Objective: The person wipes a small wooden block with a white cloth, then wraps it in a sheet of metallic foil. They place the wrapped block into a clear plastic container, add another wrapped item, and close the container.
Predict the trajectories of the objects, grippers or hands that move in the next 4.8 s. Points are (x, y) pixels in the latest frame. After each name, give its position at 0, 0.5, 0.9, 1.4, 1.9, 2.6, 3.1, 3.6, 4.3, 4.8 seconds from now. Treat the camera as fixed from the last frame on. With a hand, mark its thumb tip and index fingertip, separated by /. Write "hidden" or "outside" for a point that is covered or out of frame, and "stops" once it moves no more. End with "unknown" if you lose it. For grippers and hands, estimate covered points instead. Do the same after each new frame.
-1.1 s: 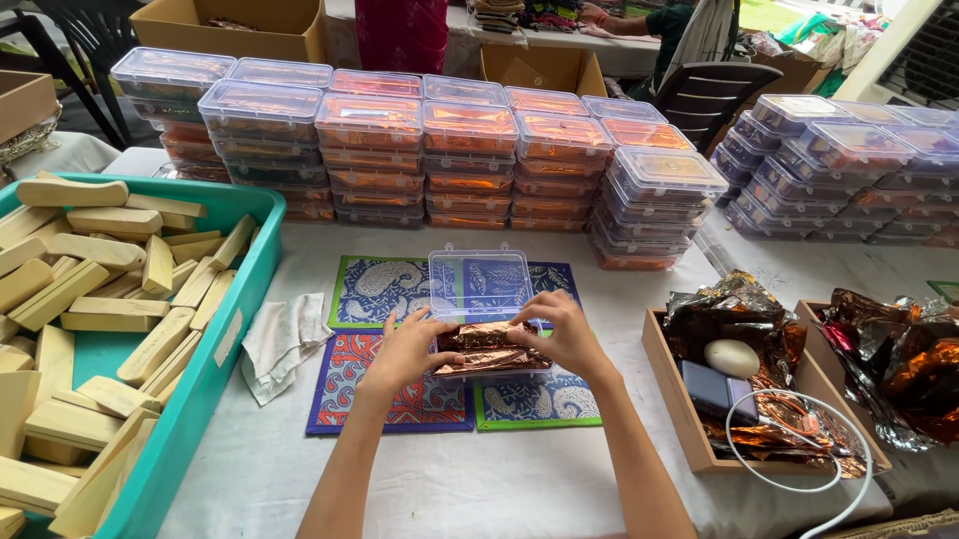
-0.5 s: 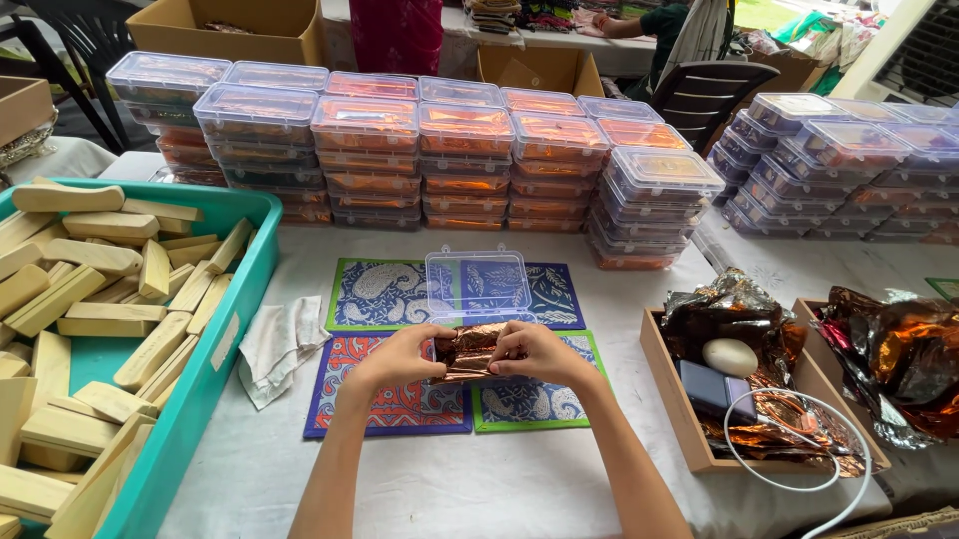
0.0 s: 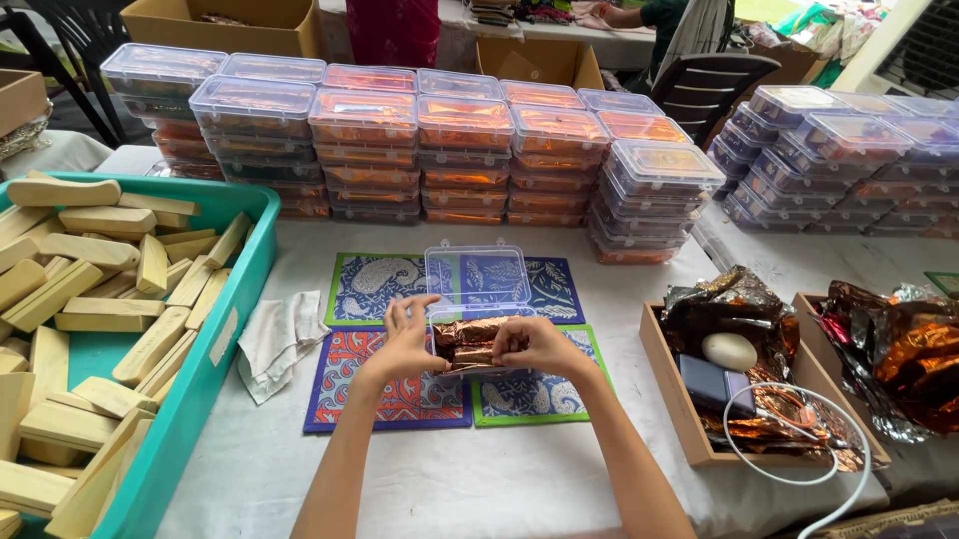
left hand: (444, 374)/(437, 301) (447, 371)/(427, 307) (438, 319)/(404, 293) (447, 368)/(418, 304) (447, 370)/(421, 307) (434, 318)/(406, 296) (434, 322)/(408, 296) (412, 296)/(417, 295) (435, 325)/(421, 290) (462, 368)/(459, 309)
right hand: (497, 365)/(496, 356) (504, 367)/(502, 357) (533, 299)/(538, 283) (529, 339)/(537, 288) (528, 366)/(526, 290) (531, 309)/(531, 292) (529, 310)/(530, 281) (543, 306)/(531, 299) (520, 321)/(521, 293) (511, 344)/(498, 316)

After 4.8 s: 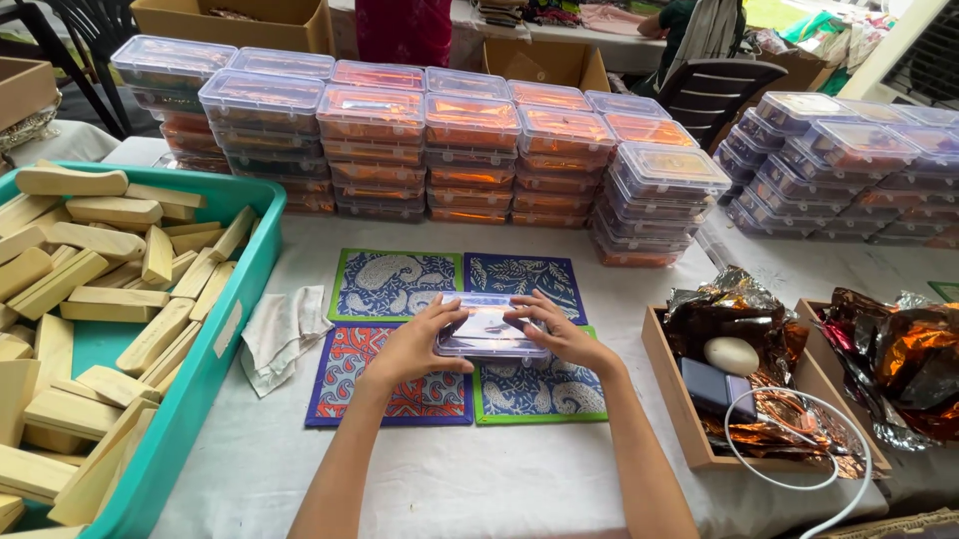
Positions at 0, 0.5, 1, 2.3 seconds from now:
left hand: (471, 367)/(469, 308) (467, 369)/(471, 310) (472, 322)/(458, 300) (472, 306)/(473, 287)
right hand: (521, 344)/(507, 316) (529, 389)/(505, 311) (519, 343)/(517, 298) (524, 308)/(520, 286)

